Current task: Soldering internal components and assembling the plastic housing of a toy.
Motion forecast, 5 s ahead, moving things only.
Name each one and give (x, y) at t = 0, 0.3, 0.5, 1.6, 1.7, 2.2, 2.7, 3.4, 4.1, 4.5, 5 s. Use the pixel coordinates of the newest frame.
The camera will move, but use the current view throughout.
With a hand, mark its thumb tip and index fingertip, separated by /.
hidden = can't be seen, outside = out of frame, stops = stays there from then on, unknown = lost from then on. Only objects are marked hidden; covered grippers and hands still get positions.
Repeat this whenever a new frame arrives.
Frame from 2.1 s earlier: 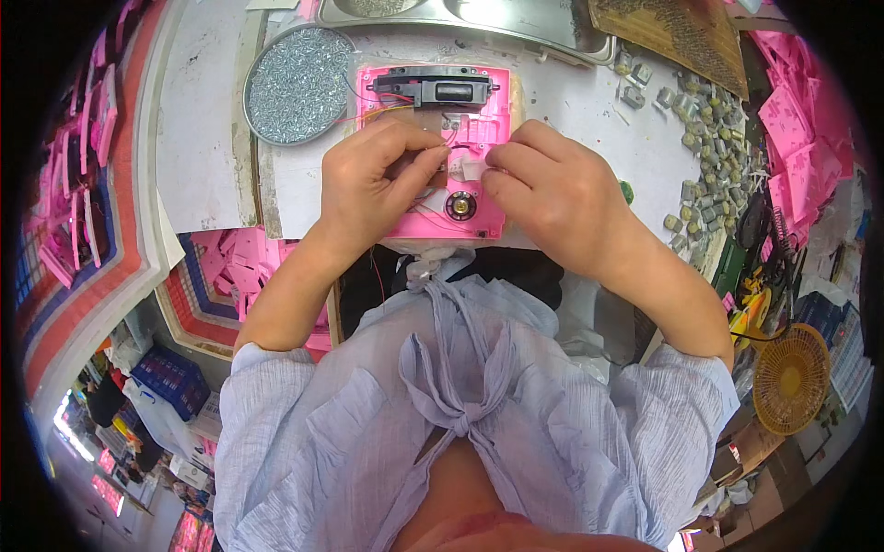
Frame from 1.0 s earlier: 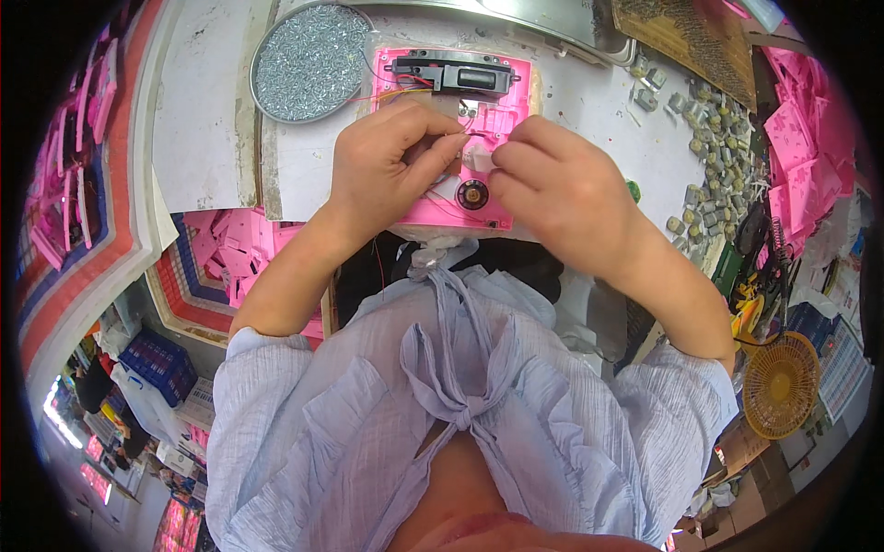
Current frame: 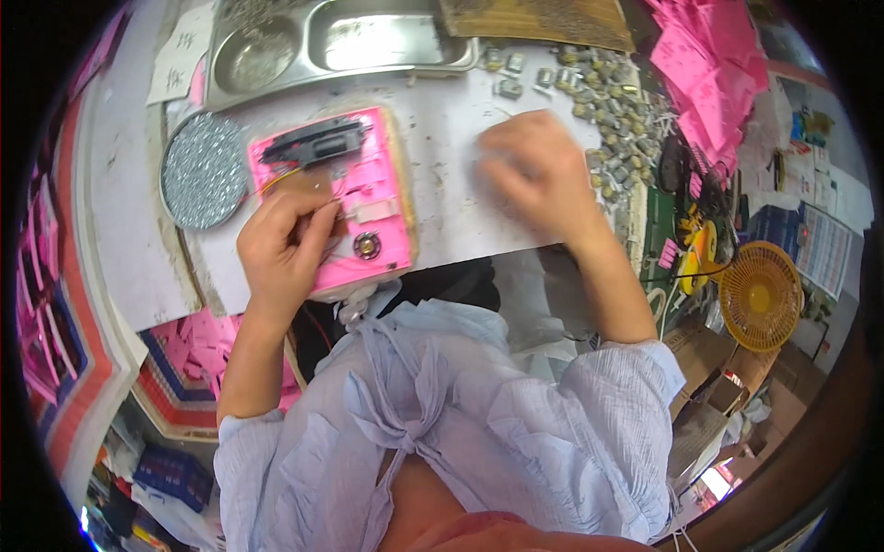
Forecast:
small silver motor: hidden (552, 81) (496, 136) (566, 212) (565, 208) (550, 188) (531, 186) (439, 241) (430, 265) (417, 273) (415, 251)
tiny metal pin: hidden hidden hidden hidden hidden hidden hidden (432, 263) (412, 268) (399, 269) (401, 256)
left hand: (327, 208)/(322, 208) (336, 202)/(331, 183) (417, 191)/(414, 165) (520, 12)/(522, 8) (526, 3)/outside (410, 228)/(414, 217) (388, 273)/(393, 265) (418, 270)/(414, 229) (404, 278)/(400, 264) (392, 273)/(389, 258) (389, 263)/(385, 252)
right hand: (493, 166)/(487, 146) (545, 94)/(560, 74) (488, 172)/(496, 125) (555, 241)/(562, 192) (556, 237)/(559, 184) (548, 206)/(552, 175) (534, 199)/(532, 171) (446, 270)/(429, 218) (432, 278)/(426, 253) (422, 284)/(411, 267) (428, 266)/(415, 252)

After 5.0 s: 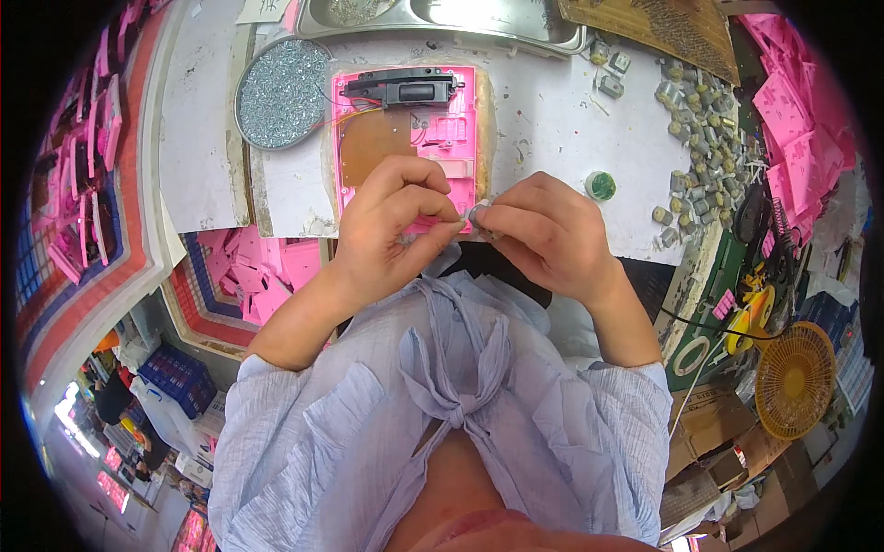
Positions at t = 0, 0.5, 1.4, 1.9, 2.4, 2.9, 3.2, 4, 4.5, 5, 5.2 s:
small silver motor: (479, 218) (481, 222) (533, 189) (453, 130) (459, 130) hidden hidden hidden (453, 127) stops
black soldering iron: hidden hidden hidden hidden hidden hidden hidden hidden hidden (789, 306) (694, 262)
yellow and blue wire pair: (359, 113) (359, 113) (359, 113) (359, 113) (362, 119) (355, 147) (353, 149) (438, 126) hidden hidden hidden
left hand: (450, 224)/(448, 211) (452, 223)/(453, 207) (434, 168)/(425, 143) (416, 195)/(425, 178) (355, 140)/(343, 123) (369, 155)/(357, 149) (365, 159)/(351, 146) (426, 127)/(432, 120) (411, 135)/(408, 128) (429, 137)/(421, 123) (435, 145)/(429, 134)
right hand: (489, 237)/(479, 218) (489, 240)/(483, 223) (536, 204)/(538, 178) (467, 142)/(468, 116) (473, 139)/(477, 120) (398, 130)/(379, 121) (396, 131)/(377, 124) (456, 133)/(457, 118) (759, 272)/(759, 267) (786, 349)/(786, 331) (692, 257)/(704, 240)

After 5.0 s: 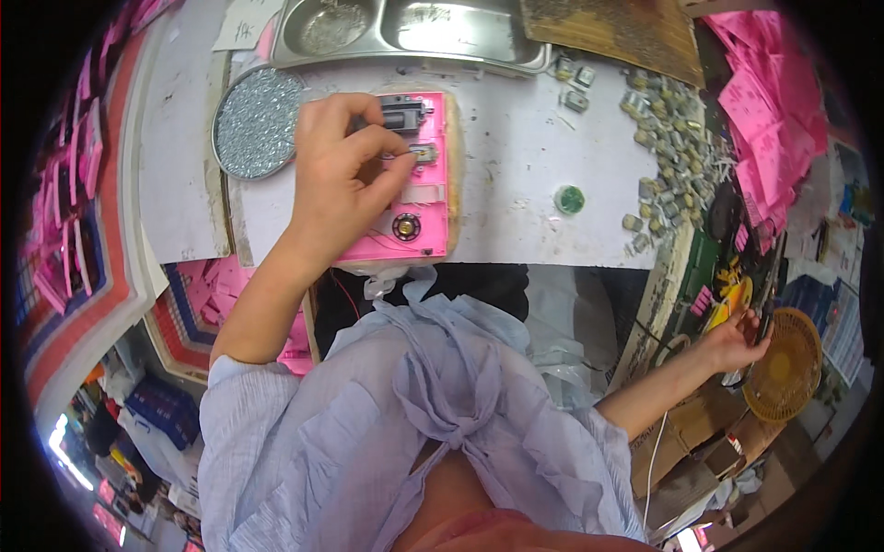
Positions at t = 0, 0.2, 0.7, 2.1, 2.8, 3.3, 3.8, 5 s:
black soldering iron: (768, 297) (668, 265) (550, 232) (538, 222) (544, 227) (550, 229) (544, 228) (525, 239)
left hand: (405, 162)/(397, 149) (411, 169)/(405, 159) (412, 170)/(407, 155) (416, 161)/(409, 148) (415, 159)/(409, 146) (413, 162)/(407, 148) (414, 161)/(410, 148) (418, 172)/(422, 156)
right hand: (769, 338)/(767, 320) (666, 261)/(678, 243) (530, 230)/(547, 206) (518, 220)/(530, 194) (519, 223)/(536, 202) (526, 226)/(545, 205) (521, 229)/(539, 207) (506, 237)/(520, 218)

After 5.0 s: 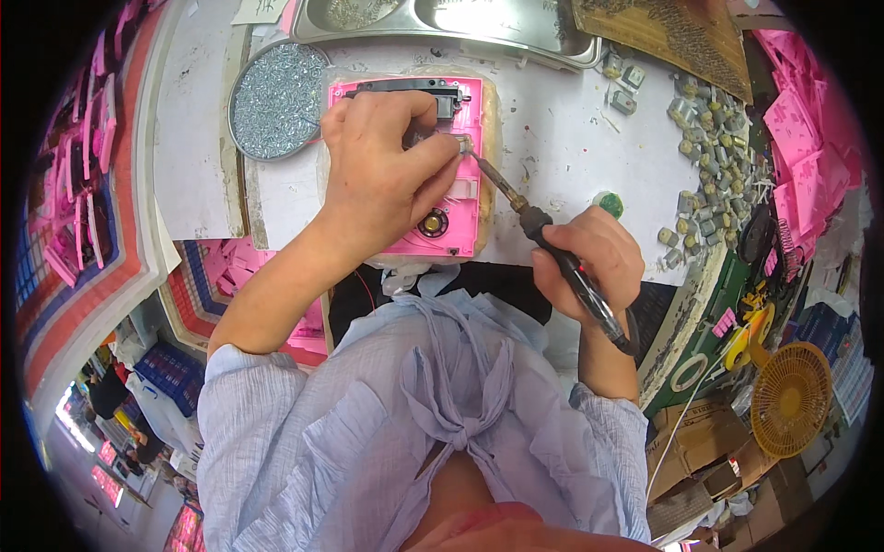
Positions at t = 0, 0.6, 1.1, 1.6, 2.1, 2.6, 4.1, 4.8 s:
black soldering iron: (557, 248) (575, 243) (592, 239) (580, 221) (462, 93) (481, 88) (519, 220) (503, 219)
thin red wire: hidden hidden hidden (363, 123) (378, 109) (391, 112) (400, 126) (384, 132)
left hand: (444, 164)/(451, 148) (443, 164)/(451, 148) (356, 153)/(350, 93) (353, 135)/(347, 120) (389, 124)/(389, 112) (383, 122)/(389, 110) (395, 136)/(387, 129) (392, 134)/(383, 127)
right hand: (536, 243)/(553, 227) (553, 241)/(576, 222) (570, 234)/(596, 217) (555, 219)/(587, 197) (418, 122)/(420, 48) (444, 111)/(443, 40) (494, 215)/(502, 190) (480, 207)/(471, 191)

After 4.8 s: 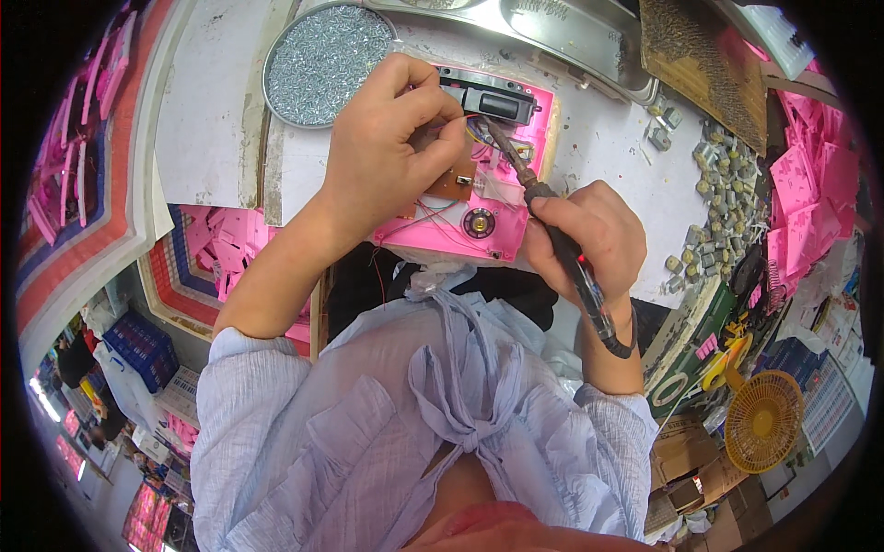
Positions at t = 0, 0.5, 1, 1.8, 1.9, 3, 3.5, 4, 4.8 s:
black soldering iron: (558, 232) (565, 232) (561, 225) (559, 221) (559, 219) (623, 244) (612, 284) (591, 273) (603, 278)
left hand: (455, 126)/(448, 117) (457, 126)/(449, 117) (458, 125)/(451, 114) (463, 127)/(451, 117) (463, 126)/(451, 116) (490, 192)/(499, 180) (472, 203)/(478, 191) (463, 204)/(475, 191) (462, 206)/(479, 193)
right hand: (531, 216)/(538, 200) (540, 217)/(550, 205) (535, 211)/(544, 191) (538, 207)/(541, 192) (537, 205)/(542, 191) (599, 233)/(626, 216) (591, 284)/(604, 262) (559, 271)/(562, 251) (575, 275)/(584, 252)

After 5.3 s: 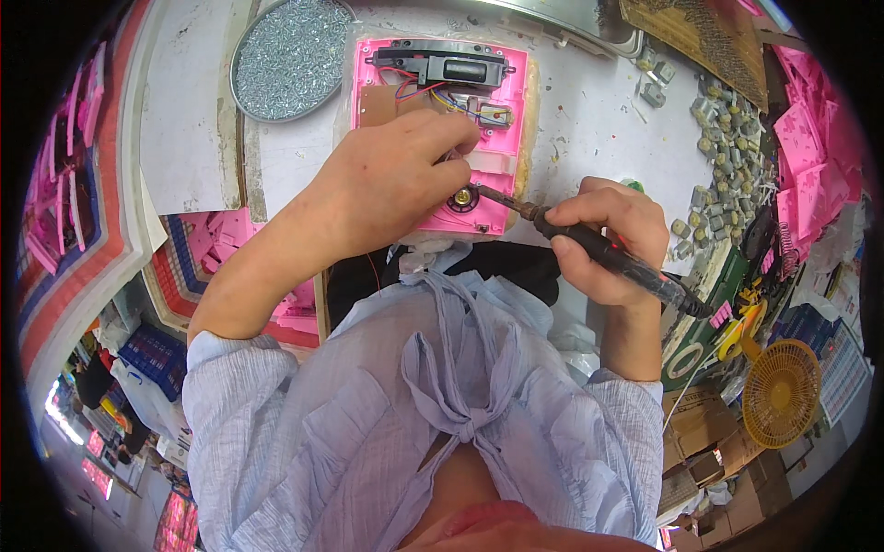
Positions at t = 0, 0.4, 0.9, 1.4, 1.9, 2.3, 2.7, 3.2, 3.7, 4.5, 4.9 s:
black soldering iron: (587, 241) (592, 234) (746, 309) (780, 329) hidden hidden hidden hidden hidden hidden hidden
pink plastic housing cover: hidden hidden hidden hidden hidden hidden hidden hidden hidden (793, 195) (844, 215)
left hand: (445, 187)/(448, 172) (444, 189)/(449, 176) (429, 180)/(436, 167) (409, 174)/(438, 155) (412, 190)/(449, 164) (414, 188)/(448, 165) (444, 147)/(467, 131) (465, 137)/(486, 112) (461, 130)/(468, 113) (481, 100)/(506, 66) (484, 83)/(507, 46)
right hand: (553, 239)/(555, 213) (550, 231)/(553, 205) (752, 297)/(759, 292) (785, 284)/(784, 293) (567, 216)/(580, 207) (460, 206)/(471, 197) (505, 132)/(524, 134) (502, 120)/(526, 125) (479, 135)/(489, 131) (791, 170)/(802, 177) unknown

